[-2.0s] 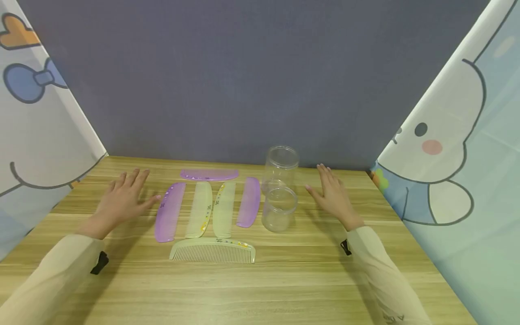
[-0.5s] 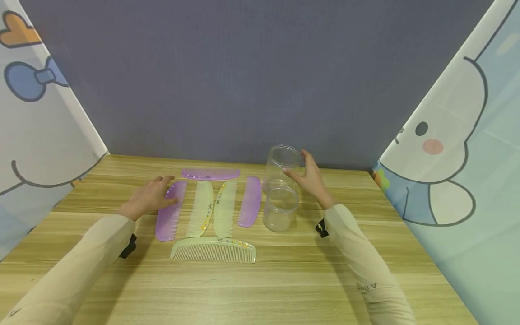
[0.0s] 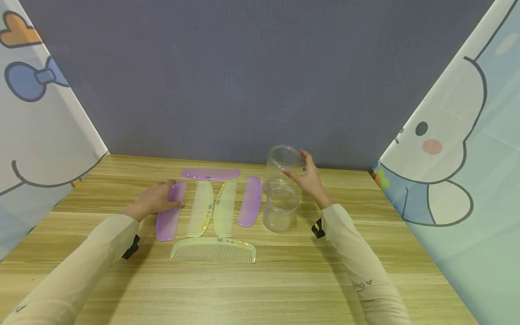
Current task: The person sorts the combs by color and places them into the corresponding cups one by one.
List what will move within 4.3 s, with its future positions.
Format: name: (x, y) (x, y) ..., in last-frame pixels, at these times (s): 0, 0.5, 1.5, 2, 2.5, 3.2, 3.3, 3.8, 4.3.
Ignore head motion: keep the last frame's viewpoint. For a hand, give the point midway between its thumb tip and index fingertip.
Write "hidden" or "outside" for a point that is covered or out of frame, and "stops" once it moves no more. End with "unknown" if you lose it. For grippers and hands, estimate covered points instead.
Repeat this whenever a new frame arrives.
purple comb: (170, 212) (170, 212) (170, 212) (170, 212) (170, 209) (170, 195) (171, 192) (178, 177) (194, 164)
left hand: (173, 195) (173, 195) (173, 196) (169, 194) (166, 189) (164, 174) (164, 171) (169, 156) (185, 143)

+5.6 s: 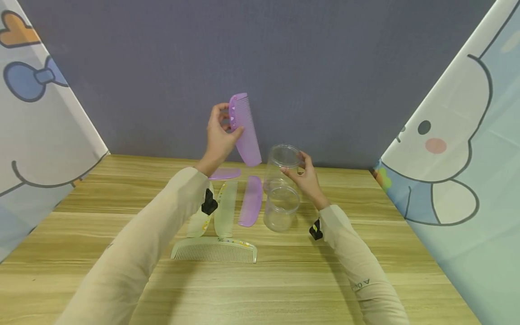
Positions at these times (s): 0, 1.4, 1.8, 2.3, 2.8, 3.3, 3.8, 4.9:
purple comb: (245, 130) (278, 134) (281, 141) (283, 151) (282, 159) (281, 162) stops
left hand: (234, 114) (269, 123) (273, 130) (277, 136) (280, 139) (282, 140) (278, 141) (273, 140)

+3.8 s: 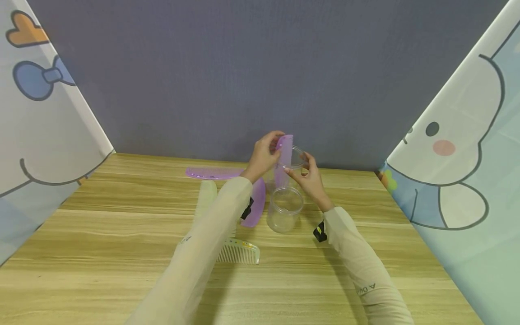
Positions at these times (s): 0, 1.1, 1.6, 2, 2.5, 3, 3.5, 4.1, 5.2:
left hand: (283, 141) (277, 140) (271, 142) (263, 156) (259, 175) (257, 184) (261, 188) stops

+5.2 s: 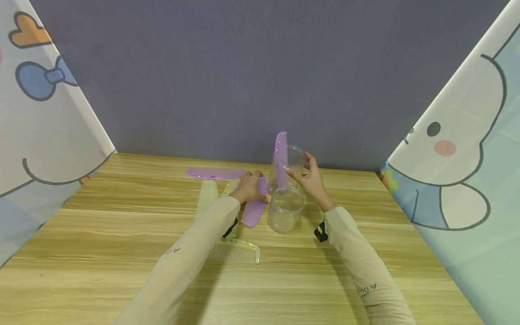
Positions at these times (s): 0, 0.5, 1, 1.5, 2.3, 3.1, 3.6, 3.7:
purple comb: (256, 202) (255, 200) (254, 198) (254, 191) (256, 173) (260, 145) (263, 126) (264, 122)
left hand: (264, 189) (260, 184) (255, 178) (252, 171) (251, 153) (251, 126) (253, 108) (254, 104)

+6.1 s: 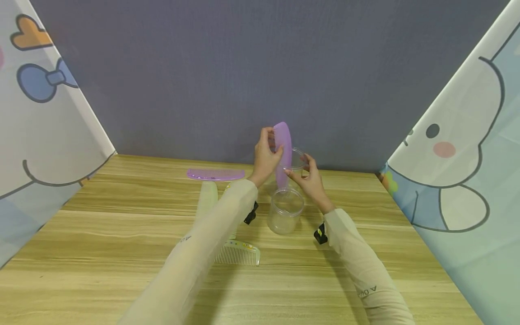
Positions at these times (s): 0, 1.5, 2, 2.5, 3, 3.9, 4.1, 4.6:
purple comb: (284, 151) (283, 164) stops
left hand: (279, 137) (281, 144) (278, 143) (277, 144) (265, 146) (226, 165) (220, 167) (214, 170)

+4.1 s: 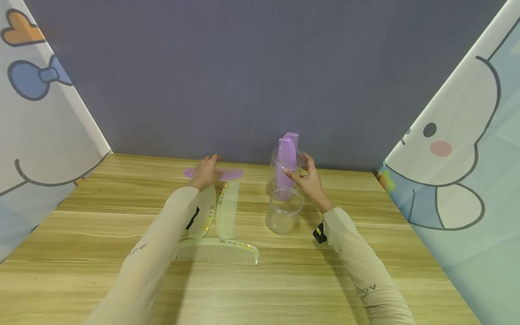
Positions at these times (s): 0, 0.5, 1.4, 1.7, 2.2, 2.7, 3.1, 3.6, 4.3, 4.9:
purple comb: (214, 174) (214, 174) (214, 173) (214, 173) (214, 173) (214, 171) (215, 170) (214, 172) (212, 172) (218, 163)

